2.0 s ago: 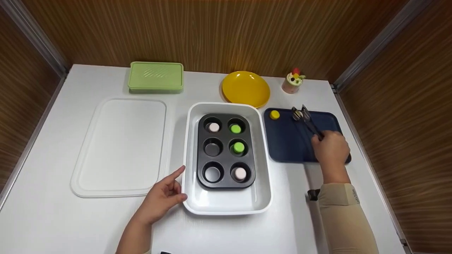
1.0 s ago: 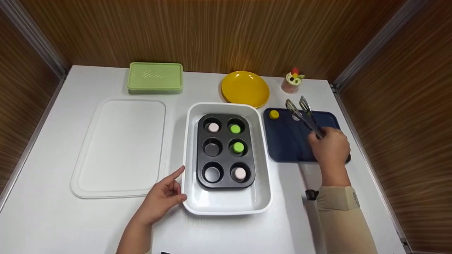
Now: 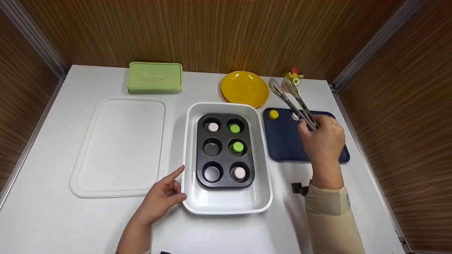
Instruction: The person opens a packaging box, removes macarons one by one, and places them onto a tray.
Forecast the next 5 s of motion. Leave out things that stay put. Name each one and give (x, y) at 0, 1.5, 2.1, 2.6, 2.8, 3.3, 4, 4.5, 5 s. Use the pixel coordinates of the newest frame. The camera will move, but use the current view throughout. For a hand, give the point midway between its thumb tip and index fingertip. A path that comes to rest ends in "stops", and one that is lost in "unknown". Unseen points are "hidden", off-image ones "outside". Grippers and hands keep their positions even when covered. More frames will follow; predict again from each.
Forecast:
metal tongs: (297, 103) (246, 112) (238, 118) (232, 123) (230, 124) (229, 128) stops
right hand: (312, 118) (263, 123) (255, 128) (250, 132) (249, 135) (249, 138) stops

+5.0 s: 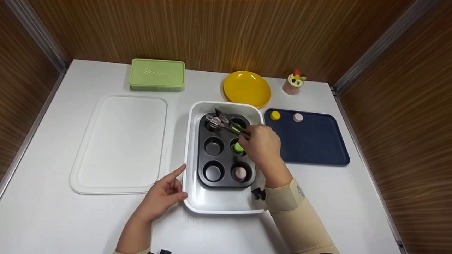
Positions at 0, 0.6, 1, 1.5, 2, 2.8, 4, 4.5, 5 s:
metal tongs: (230, 126) (240, 117) (255, 109) (289, 105) (319, 104) (340, 111) (331, 123) stops
pink macaron: (215, 122) (222, 109) (236, 97) (273, 92) (306, 90) (331, 100) (319, 118) stops
right hand: (249, 137) (257, 128) (272, 120) (304, 117) (334, 116) (354, 123) (345, 134) stops

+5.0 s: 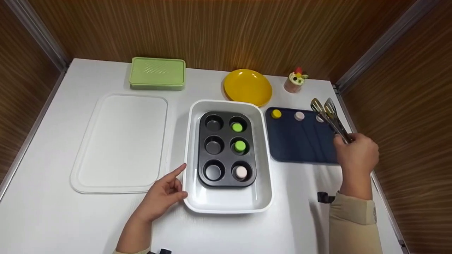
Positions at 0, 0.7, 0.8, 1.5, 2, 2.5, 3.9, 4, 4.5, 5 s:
metal tongs: (333, 121) (324, 128) (321, 129) (299, 143) (279, 159) (271, 173) (262, 180) (262, 180) (262, 181) (271, 176)
pink macaron: (241, 172) (241, 172) (241, 172) (241, 172) (241, 172) (241, 172) (241, 172) (241, 172) (241, 170) (247, 163)
right hand: (347, 133) (340, 143) (339, 145) (320, 159) (300, 173) (292, 185) (284, 193) (284, 193) (285, 192) (291, 188)

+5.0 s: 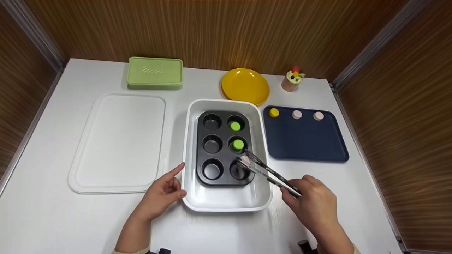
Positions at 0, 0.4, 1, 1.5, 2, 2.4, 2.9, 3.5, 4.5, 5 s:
metal tongs: (269, 174) (284, 164) (301, 157) (301, 157) (298, 158) (300, 156) (290, 151) (261, 152) (255, 151) (254, 152)
pink macaron: (245, 161) (260, 148) (278, 140) (281, 143) (279, 147) stops
right hand: (290, 186) (304, 178) (320, 171) (318, 171) (315, 170) (316, 170) (307, 165) (282, 163) (275, 163) (275, 164)

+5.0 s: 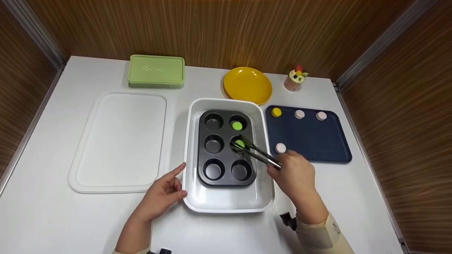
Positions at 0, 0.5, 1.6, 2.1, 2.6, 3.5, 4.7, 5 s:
metal tongs: (256, 152) (258, 152) (284, 148) (314, 147) (329, 154) (325, 163) (307, 138) (290, 131)
green macaron: (239, 145) (240, 143) (262, 131) (292, 127) (309, 134) (309, 150) stops
right hand: (277, 165) (278, 164) (304, 162) (332, 162) (345, 166) (341, 177) (324, 153) (308, 146)

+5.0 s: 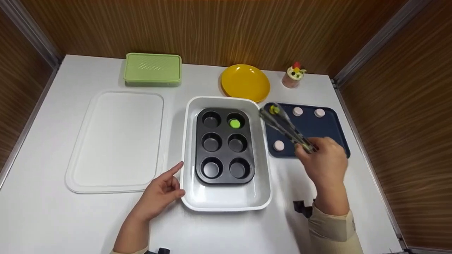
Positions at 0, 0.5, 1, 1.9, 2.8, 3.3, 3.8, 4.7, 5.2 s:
metal tongs: (288, 128) (267, 125) (255, 125) (252, 126) (254, 125) (260, 122) (279, 125) (347, 138) (356, 148)
green macaron: (234, 123) (234, 123) (234, 123) (236, 122) (238, 119) (241, 114) (255, 110) (325, 119) (338, 133)
right hand: (307, 143) (285, 136) (274, 134) (270, 136) (272, 135) (278, 134) (297, 139) (366, 152) (375, 162)

